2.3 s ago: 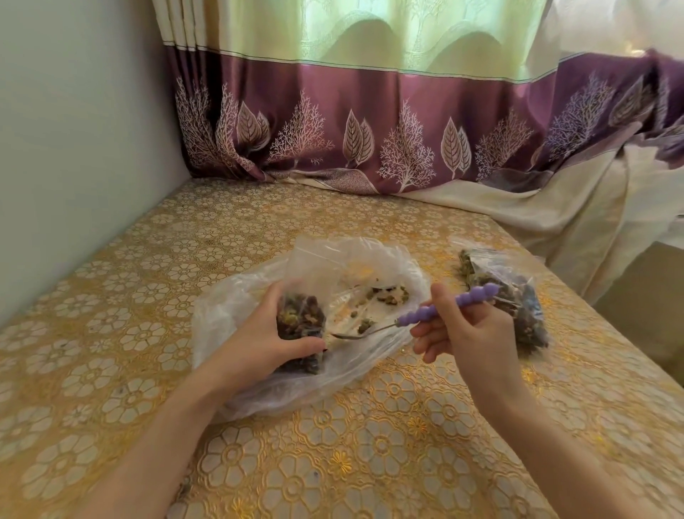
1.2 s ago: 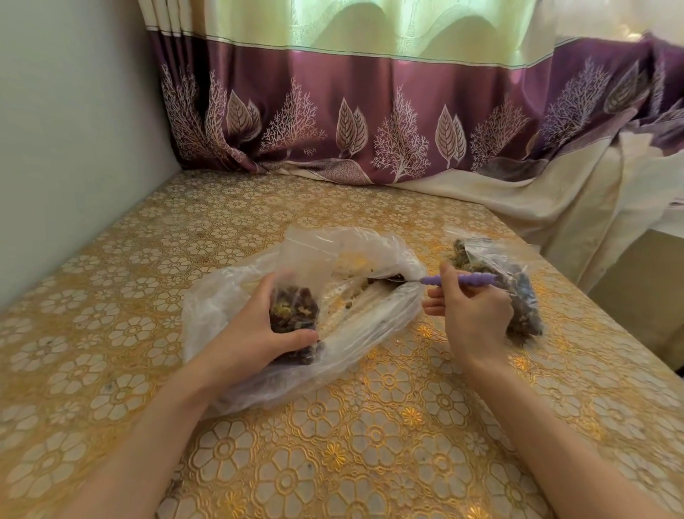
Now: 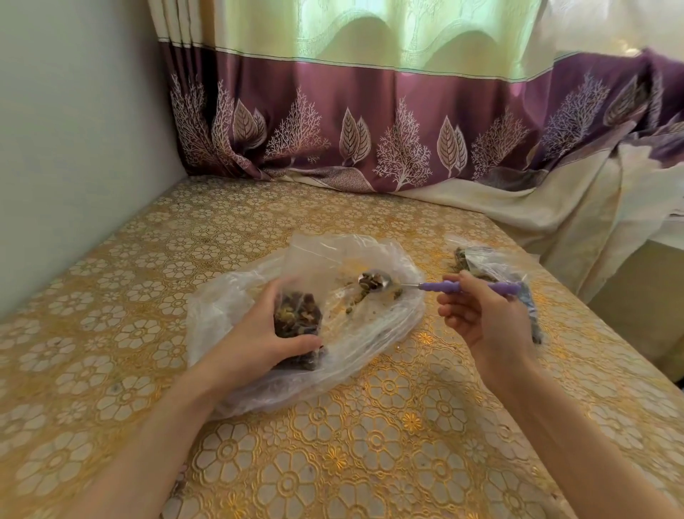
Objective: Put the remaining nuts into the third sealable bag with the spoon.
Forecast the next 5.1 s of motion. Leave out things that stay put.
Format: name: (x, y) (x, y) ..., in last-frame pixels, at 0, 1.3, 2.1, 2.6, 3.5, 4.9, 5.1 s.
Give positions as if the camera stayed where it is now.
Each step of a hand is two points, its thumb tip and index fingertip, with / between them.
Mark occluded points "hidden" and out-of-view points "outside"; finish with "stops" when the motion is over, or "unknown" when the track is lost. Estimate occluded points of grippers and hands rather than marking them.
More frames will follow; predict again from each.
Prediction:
metal spoon with purple handle: (438, 287) (422, 305) (434, 305) (430, 295) (447, 298) (412, 293) (405, 305)
left hand: (324, 340)/(304, 278) (307, 329)/(298, 269) (308, 328)/(299, 269) (308, 328)/(300, 271) (307, 328)/(301, 271) (313, 329)/(302, 269) (312, 329)/(303, 270)
right hand: (457, 271)/(441, 281) (438, 275)/(414, 307) (445, 282)/(435, 312) (436, 285)/(424, 290) (456, 288)/(440, 295) (431, 268)/(407, 295) (426, 280)/(405, 304)

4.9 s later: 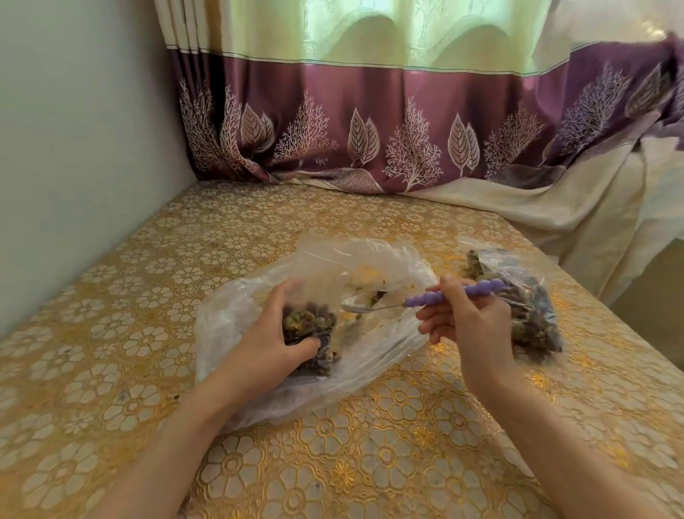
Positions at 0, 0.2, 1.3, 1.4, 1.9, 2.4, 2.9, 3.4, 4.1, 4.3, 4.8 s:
metal spoon with purple handle: (422, 300) (415, 312) (437, 290) (434, 291) (440, 302) (443, 266) (401, 262) (412, 263) (351, 315) (335, 324) (347, 273)
half-filled sealable bag of nuts: (314, 308) (313, 309) (315, 309) (314, 309) (314, 309) (316, 306) (313, 307) (265, 256) (207, 238) (205, 236) (156, 224)
left hand: (321, 336)/(309, 275) (320, 337)/(310, 276) (319, 338)/(312, 278) (319, 338)/(311, 278) (319, 337)/(310, 277) (325, 339)/(313, 273) (323, 337)/(312, 278) (283, 289)/(271, 233) (230, 278)/(216, 220) (231, 276)/(217, 218) (179, 262)/(163, 206)
right hand: (443, 273)/(417, 302) (437, 285)/(415, 311) (446, 277)/(434, 285) (441, 280)/(430, 285) (448, 295)/(440, 298) (465, 252)/(446, 258) (425, 263)/(403, 252) (440, 243)/(421, 258) (367, 276)/(362, 306) (348, 285)/(342, 316) (361, 249)/(344, 274)

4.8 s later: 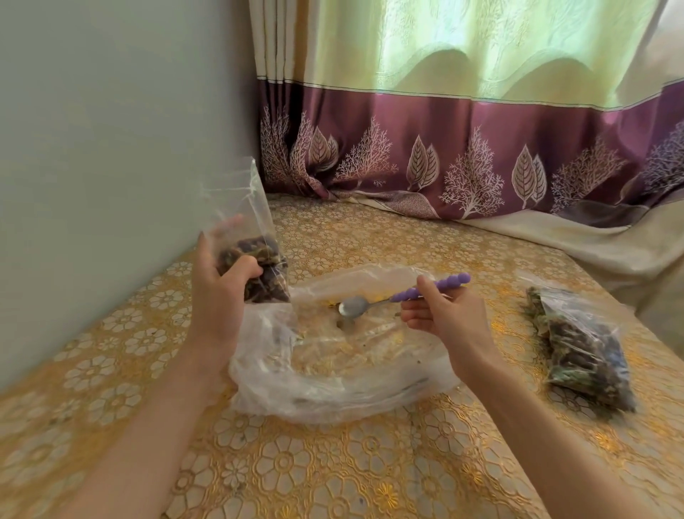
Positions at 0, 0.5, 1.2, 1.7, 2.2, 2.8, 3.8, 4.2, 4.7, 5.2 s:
metal spoon with purple handle: (403, 296) (360, 294) (351, 309) (374, 297) (403, 282) (415, 225) (418, 280) (365, 287) (368, 291) (397, 287)
half-filled sealable bag of nuts: (244, 234) (236, 257) (244, 260) (290, 282) (308, 300) (318, 305) (290, 292) stops
large translucent plastic bag: (353, 342) (353, 342) (368, 337) (390, 326) (398, 323) stops
left hand: (257, 269)/(252, 220) (248, 283)/(239, 239) (255, 287)/(250, 245) (298, 309)/(301, 262) (312, 320)/(312, 278) (327, 332)/(318, 280) (302, 320)/(302, 276) (303, 322)/(302, 278) (308, 320)/(303, 277) (308, 318)/(305, 276)
right hand: (418, 275)/(400, 297) (373, 275)/(358, 296) (364, 290)/(345, 309) (388, 285)/(369, 299) (422, 274)/(401, 281) (440, 203)/(417, 226) (436, 257)/(423, 277) (378, 271)/(363, 288) (381, 281)/(365, 292) (407, 285)/(391, 288)

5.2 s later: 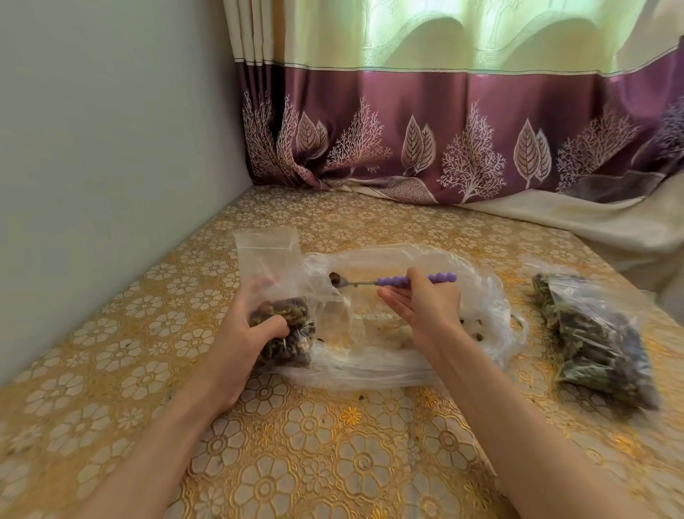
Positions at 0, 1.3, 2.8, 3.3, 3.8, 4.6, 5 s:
metal spoon with purple handle: (391, 281) (413, 234) (424, 308) (382, 326) (362, 316) (420, 282) (395, 218)
half-filled sealable bag of nuts: (276, 297) (253, 283) (278, 302) (263, 295) (258, 290) (285, 301) (293, 307)
large translucent plastic bag: (395, 318) (393, 331) (393, 331) (393, 331) (388, 333) (399, 340) (399, 340)
left hand: (294, 321)/(287, 276) (266, 315)/(270, 268) (282, 327)/(289, 282) (270, 322)/(278, 281) (266, 319)/(278, 278) (293, 323)/(287, 274) (304, 334)/(292, 282)
right hand: (403, 279)/(385, 283) (436, 220)/(414, 236) (433, 269)/(427, 299) (395, 295)/(384, 333) (378, 297)/(357, 319) (447, 269)/(422, 284) (422, 189)/(395, 221)

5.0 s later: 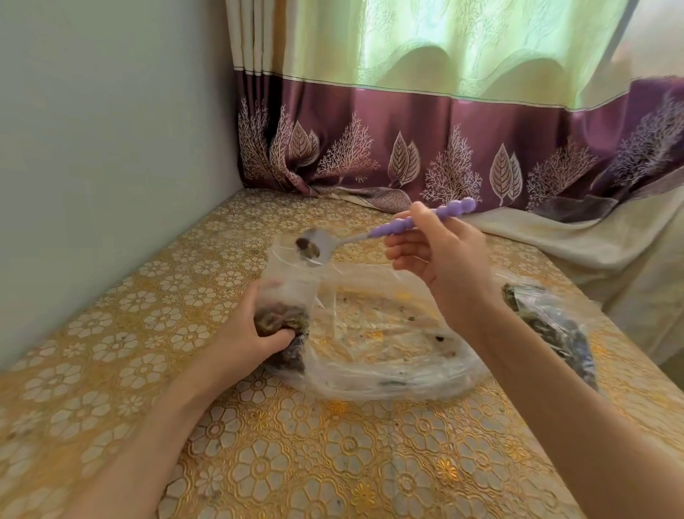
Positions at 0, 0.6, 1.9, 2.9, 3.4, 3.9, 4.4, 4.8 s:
metal spoon with purple handle: (385, 229) (432, 274) (449, 332) (406, 344) (424, 275) (366, 248) (444, 286) (427, 337)
right hand: (409, 205)/(385, 232) (449, 261)/(434, 274) (464, 301)/(452, 324) (424, 322)/(411, 347) (452, 257)/(426, 276) (385, 228)/(368, 241) (467, 258)/(449, 281) (440, 303)/(426, 341)

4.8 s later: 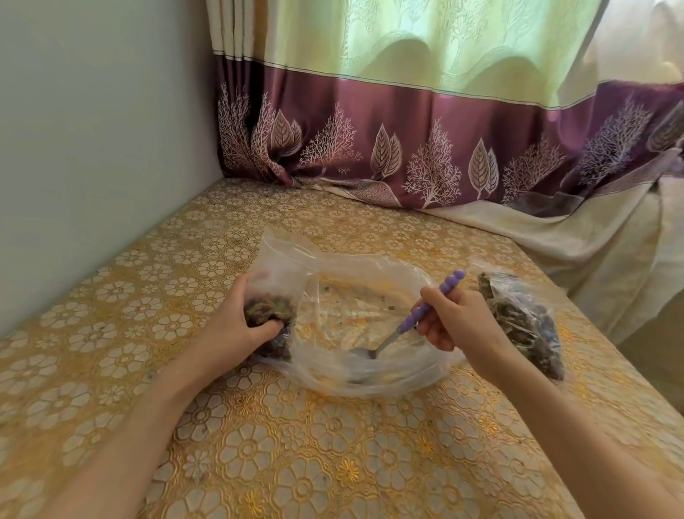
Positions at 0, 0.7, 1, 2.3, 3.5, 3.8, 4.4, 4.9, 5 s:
metal spoon with purple handle: (408, 322) (382, 319) (407, 293) (488, 322) (448, 216) (446, 221) (405, 265) (344, 322) (341, 328)
half-filled sealable bag of nuts: (276, 296) (276, 296) (277, 295) (192, 275) (169, 285) stops
large translucent plastic bag: (366, 324) (366, 324) (366, 324) (366, 324) (361, 300) (359, 300) (374, 317) (370, 310) (375, 303)
left hand: (282, 321)/(274, 270) (281, 320)/(275, 269) (282, 321)/(275, 270) (210, 271)/(177, 255) (379, 324)/(378, 286) (373, 322)/(379, 286) (287, 274)/(260, 245) (299, 241)/(318, 222) (309, 228)/(332, 215)
right hand: (421, 290)/(407, 326) (403, 296)/(386, 318) (431, 274)/(413, 292) (428, 265)/(446, 286) (416, 222)/(425, 220) (420, 215)/(427, 216) (383, 253)/(377, 275) (331, 328)/(298, 300) (319, 327)/(305, 326)

